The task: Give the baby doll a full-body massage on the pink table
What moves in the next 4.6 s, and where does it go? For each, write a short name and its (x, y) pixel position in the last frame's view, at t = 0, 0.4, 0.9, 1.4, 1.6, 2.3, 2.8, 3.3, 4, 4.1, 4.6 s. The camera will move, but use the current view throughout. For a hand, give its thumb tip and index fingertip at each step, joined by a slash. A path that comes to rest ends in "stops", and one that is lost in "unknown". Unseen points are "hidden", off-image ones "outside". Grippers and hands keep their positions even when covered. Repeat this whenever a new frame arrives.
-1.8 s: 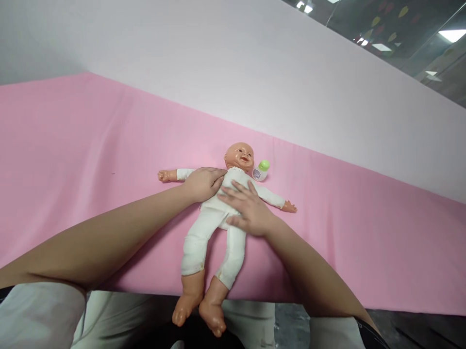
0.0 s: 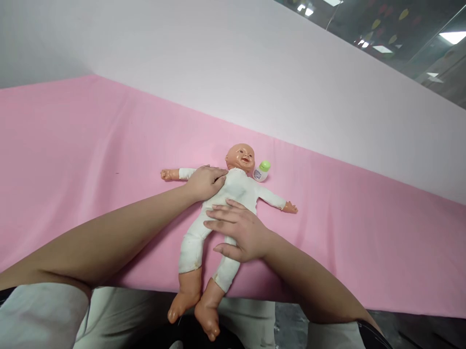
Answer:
left hand: (225, 177)/(231, 175) (227, 179)/(231, 174) (238, 213)/(247, 206) (236, 195)/(244, 181) (227, 179)/(232, 169) (225, 178)/(230, 171) (194, 181)/(200, 168) (178, 173)/(174, 165) (184, 168)/(181, 164) (186, 167)/(181, 164) (180, 158)/(181, 159)
right hand: (213, 251)/(204, 226) (236, 199)/(233, 182) (259, 194)/(254, 184) (258, 194)/(253, 183) (256, 193)/(253, 178) (234, 200)/(233, 180) (267, 197)/(272, 187) (281, 206)/(287, 202) (288, 195)/(291, 190) (287, 195)/(290, 190) (291, 188)/(291, 191)

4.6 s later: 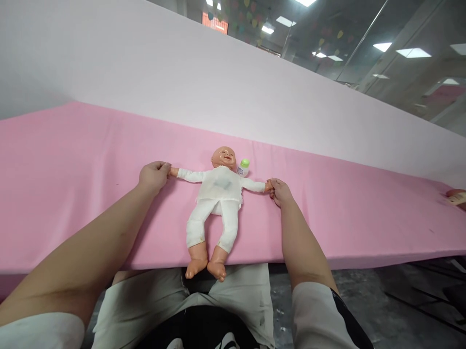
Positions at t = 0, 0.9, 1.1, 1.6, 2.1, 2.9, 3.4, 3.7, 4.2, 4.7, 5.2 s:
right hand: (268, 178)/(269, 181) (268, 178)/(269, 181) (267, 182)/(268, 180) (265, 180)/(269, 184) (264, 184)/(266, 181) (265, 182)/(265, 181) (262, 185)/(266, 184) (265, 179)/(266, 184) (263, 185)/(265, 182) (265, 179)/(266, 184) (261, 185)/(264, 183)

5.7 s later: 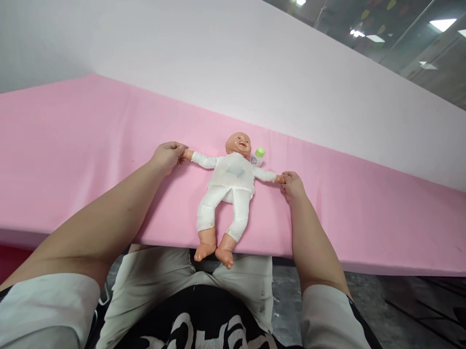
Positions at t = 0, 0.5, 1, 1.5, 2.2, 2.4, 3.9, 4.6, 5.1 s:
left hand: (187, 148)/(187, 150) (198, 154)/(194, 153) (222, 177)/(228, 168) (210, 158)/(209, 157) (221, 169)/(221, 163) (223, 180)/(230, 171) (224, 181)/(226, 174) (193, 152)/(189, 154) (222, 167)/(220, 163)
right hand: (280, 172)/(283, 175) (272, 174)/(275, 172) (251, 184)/(244, 175) (266, 172)/(273, 161) (256, 180)/(258, 169) (251, 186)/(243, 180) (249, 186)/(241, 179) (274, 174)/(283, 170) (258, 178)/(264, 164)

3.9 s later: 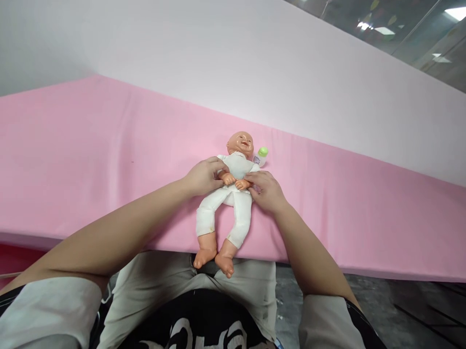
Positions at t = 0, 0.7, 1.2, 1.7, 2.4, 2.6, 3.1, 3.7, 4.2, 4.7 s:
left hand: (226, 182)/(228, 175) (194, 153)/(190, 154) (223, 168)/(221, 163) (224, 176)/(229, 169) (201, 154)/(195, 152) (217, 161)/(213, 157) (223, 175)/(226, 171) (193, 154)/(187, 149) (224, 173)/(227, 168) (220, 165)/(220, 159)
right hand: (251, 188)/(243, 181) (278, 174)/(287, 170) (261, 179)/(267, 164) (252, 183)/(252, 170) (277, 170)/(287, 164) (266, 175)/(272, 163) (252, 182)/(250, 173) (279, 174)/(288, 169) (255, 182)/(252, 172) (260, 176)/(264, 163)

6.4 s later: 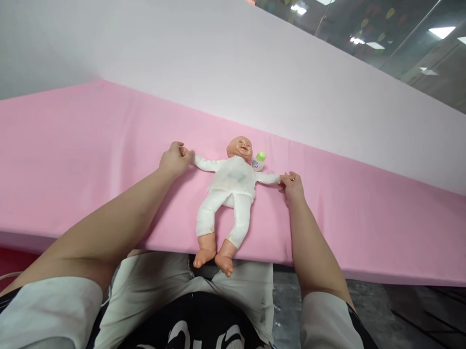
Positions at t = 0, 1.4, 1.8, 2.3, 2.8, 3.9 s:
left hand: (194, 152)/(185, 147) (223, 187)/(227, 170) (226, 190)/(232, 174) (225, 211)/(238, 211) (223, 180)/(227, 176) (228, 211)/(233, 210)
right hand: (280, 177)/(287, 171) (253, 180)/(244, 167) (251, 178)/(251, 168) (277, 174)/(291, 172) (264, 173)/(270, 163) (277, 174)/(284, 173)

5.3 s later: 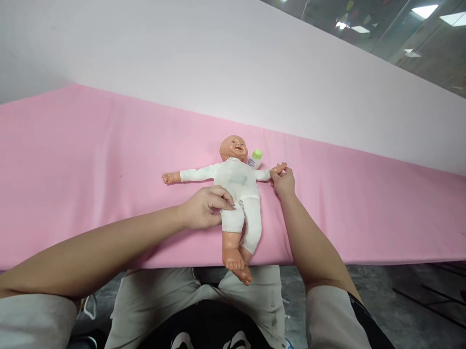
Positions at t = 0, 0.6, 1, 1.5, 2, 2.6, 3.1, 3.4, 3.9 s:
left hand: (230, 216)/(236, 214) (217, 182)/(220, 184) (219, 185)/(224, 185) (230, 216)/(237, 216) (217, 184)/(218, 186) (219, 188)/(221, 192) (229, 215)/(235, 214) (227, 204)/(229, 206) (220, 183)/(219, 184)
right hand: (271, 170)/(279, 166) (250, 180)/(238, 170) (249, 176)/(252, 162) (276, 171)/(277, 169) (243, 179)/(250, 158) (250, 174)/(255, 160) (277, 168)/(275, 170) (278, 165)/(283, 153) (236, 188)/(236, 168)

